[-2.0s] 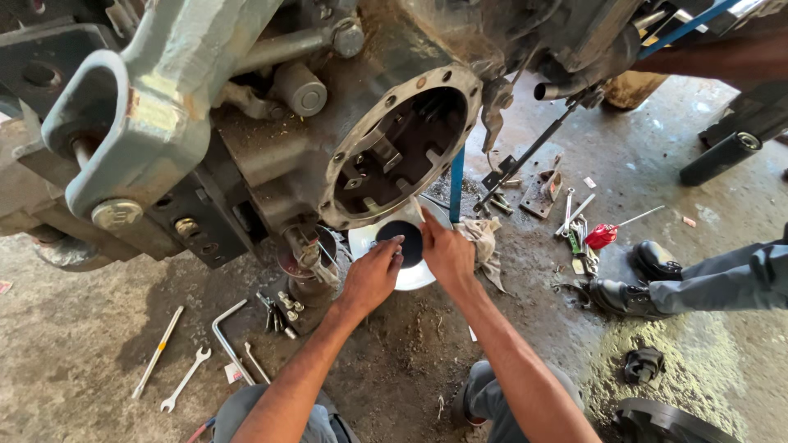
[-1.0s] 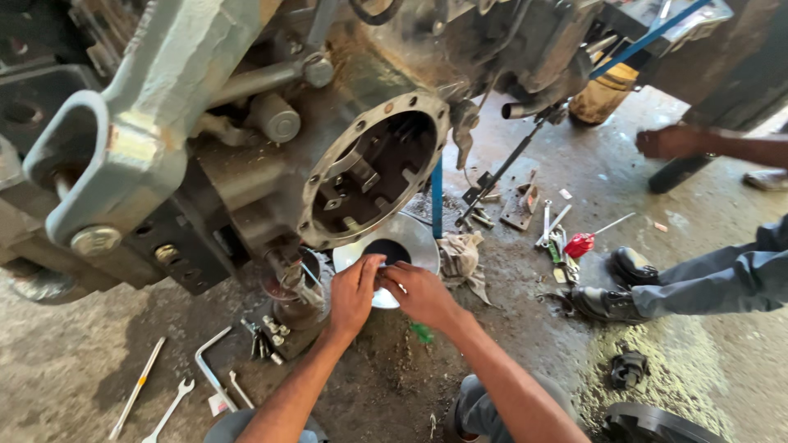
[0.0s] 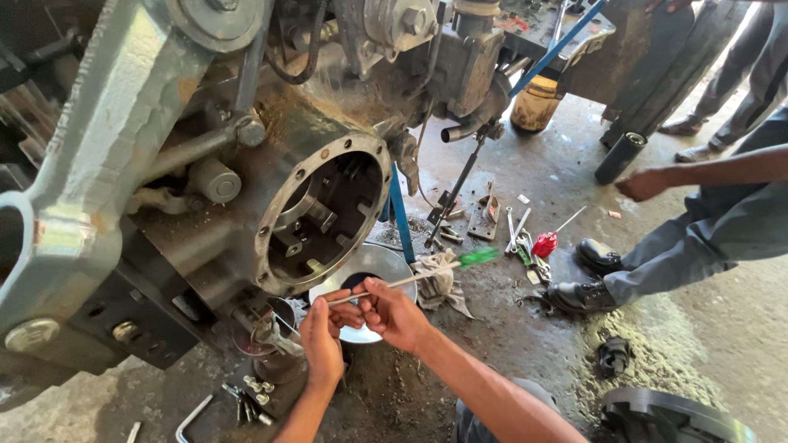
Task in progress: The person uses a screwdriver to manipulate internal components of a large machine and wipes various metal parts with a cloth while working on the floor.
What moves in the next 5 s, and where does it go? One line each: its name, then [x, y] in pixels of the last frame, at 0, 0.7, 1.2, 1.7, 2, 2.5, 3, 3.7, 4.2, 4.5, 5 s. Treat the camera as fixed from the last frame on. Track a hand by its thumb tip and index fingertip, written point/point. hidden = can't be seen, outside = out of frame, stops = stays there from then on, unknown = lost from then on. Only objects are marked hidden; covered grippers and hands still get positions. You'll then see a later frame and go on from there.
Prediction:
green-handled screwdriver: [421, 276] [448, 329] [422, 358] [440, 294] [401, 233] [389, 181] [432, 238] [481, 270] [459, 329] [447, 332] [452, 310]
left hand: [318, 301]/[345, 293] [328, 309]/[331, 299] [329, 310]/[334, 301] [327, 313]/[333, 306] [329, 311]/[336, 305] [336, 308]/[345, 304] [340, 309]/[339, 301] [342, 301]/[346, 310] [335, 304]/[340, 296] stops
right hand: [371, 280]/[361, 291] [370, 279]/[367, 272] [356, 289]/[350, 272] [360, 254]/[356, 262] [342, 247]/[344, 254] [340, 239]/[345, 249] [354, 277]/[357, 285] [380, 274]/[373, 280] [362, 267]/[358, 269] [358, 262]/[355, 265] [360, 254]/[355, 259]

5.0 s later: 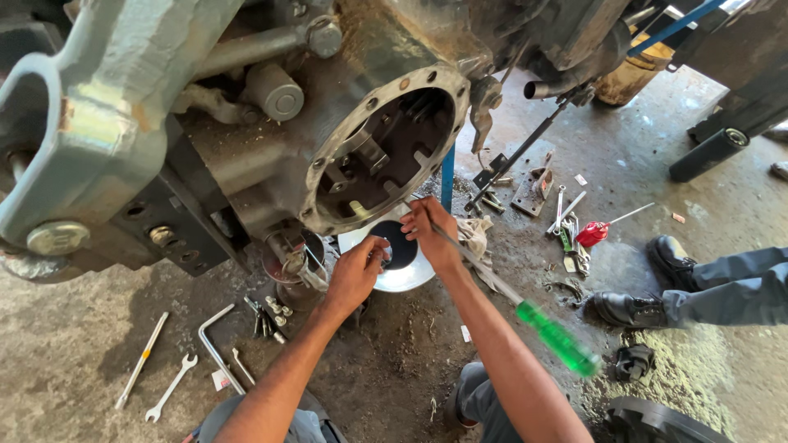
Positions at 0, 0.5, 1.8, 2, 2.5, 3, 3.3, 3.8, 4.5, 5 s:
green-handled screwdriver: [505, 289] [537, 243] [539, 236] [543, 222] [516, 286] [549, 214] [543, 193] [513, 285] [522, 182] [538, 247]
right hand: [418, 205]/[411, 208] [426, 204]/[414, 204] [426, 198]/[415, 203] [425, 205]/[414, 208] [414, 207]/[409, 209] [429, 194]/[417, 199] [422, 203]/[416, 213] [410, 208]/[409, 208] [420, 212]/[414, 222] [428, 199]/[418, 204]

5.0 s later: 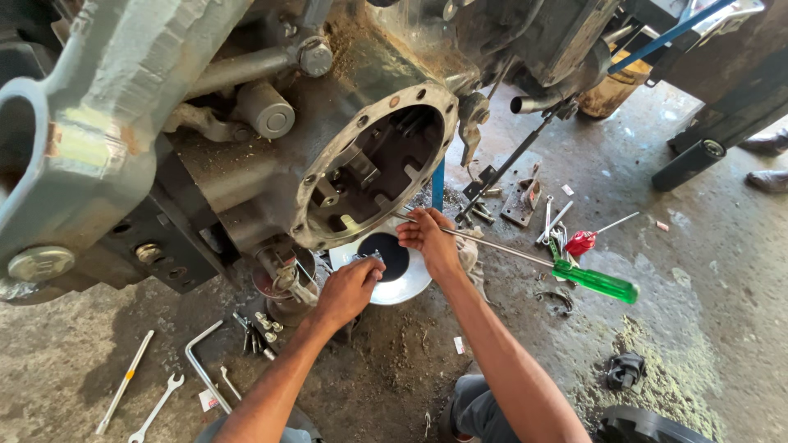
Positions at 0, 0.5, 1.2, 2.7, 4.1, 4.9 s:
green-handled screwdriver: [529, 257] [502, 299] [498, 321] [439, 352] [518, 306] [495, 306]
small blue-grey scrap of cloth: [371, 257] [370, 255] [367, 259] [368, 258] [389, 266] [379, 264]
left hand: [379, 272]/[380, 268] [378, 274]/[379, 270] [378, 275]/[382, 270] [379, 278]/[384, 273] [388, 288]/[392, 282] [387, 286]/[387, 283]
right hand: [420, 210]/[410, 216] [406, 218]/[399, 220] [414, 222]/[407, 228] [394, 241]/[394, 233] [426, 224]/[420, 226] [410, 221]/[408, 227]

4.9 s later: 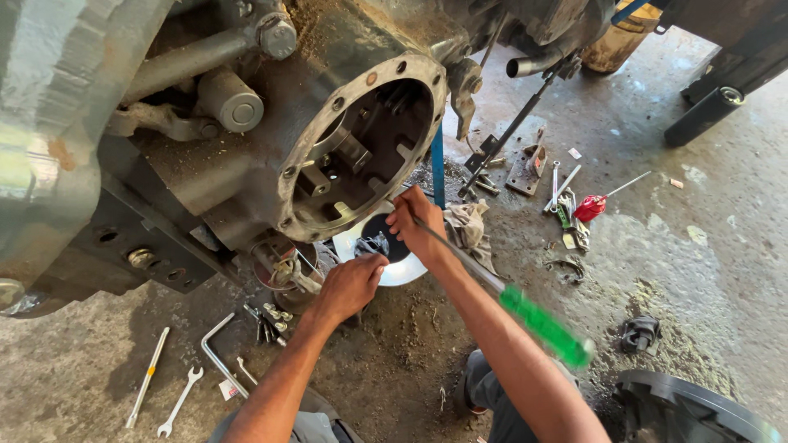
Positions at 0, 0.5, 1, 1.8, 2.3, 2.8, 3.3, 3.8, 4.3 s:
green-handled screwdriver: [492, 282] [514, 251] [535, 227] [534, 252] [500, 275] [526, 243] [528, 248] [489, 268] [532, 217]

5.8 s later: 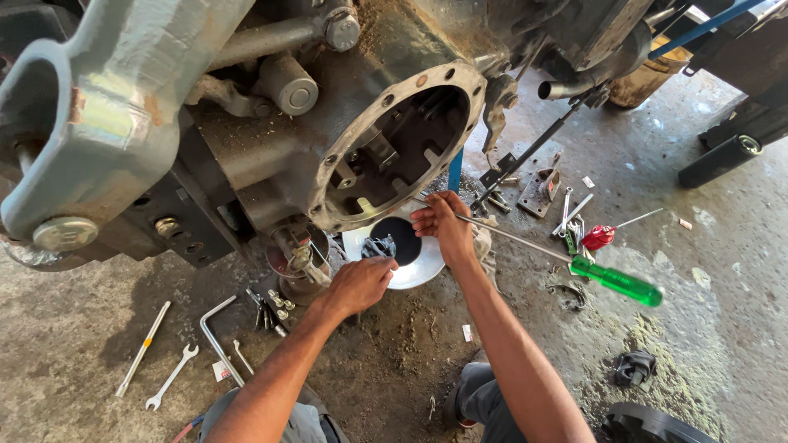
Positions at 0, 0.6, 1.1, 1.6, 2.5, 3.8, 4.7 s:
green-handled screwdriver: [552, 252] [554, 244] [498, 298] [514, 222] [452, 224] [404, 298] [400, 290]
small blue-grey scrap of cloth: [378, 247] [380, 247] [386, 249] [385, 247] [387, 246] [396, 243] [396, 243]
left hand: [390, 273]/[391, 270] [390, 274]/[391, 275] [392, 275]/[391, 273] [392, 271]/[394, 266] [386, 248]/[385, 270] [412, 276]/[413, 284] [409, 258]/[413, 269]
right hand: [435, 197]/[428, 201] [435, 196]/[429, 199] [422, 206]/[418, 208] [418, 234]/[411, 239] [408, 239]/[417, 252] [426, 221]/[435, 192] [431, 211]/[443, 182]

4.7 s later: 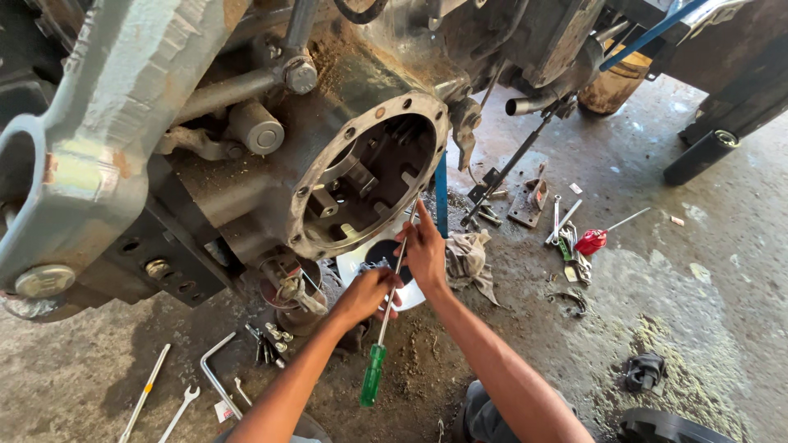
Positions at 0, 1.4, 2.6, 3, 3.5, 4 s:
green-handled screwdriver: [388, 310] [406, 319] [405, 309] [405, 310] [411, 309] [412, 307]
left hand: [394, 277]/[399, 288] [405, 274]/[412, 282] [408, 265]/[417, 268] [407, 264]/[417, 262] [412, 261]/[422, 253] [411, 264]/[423, 260]

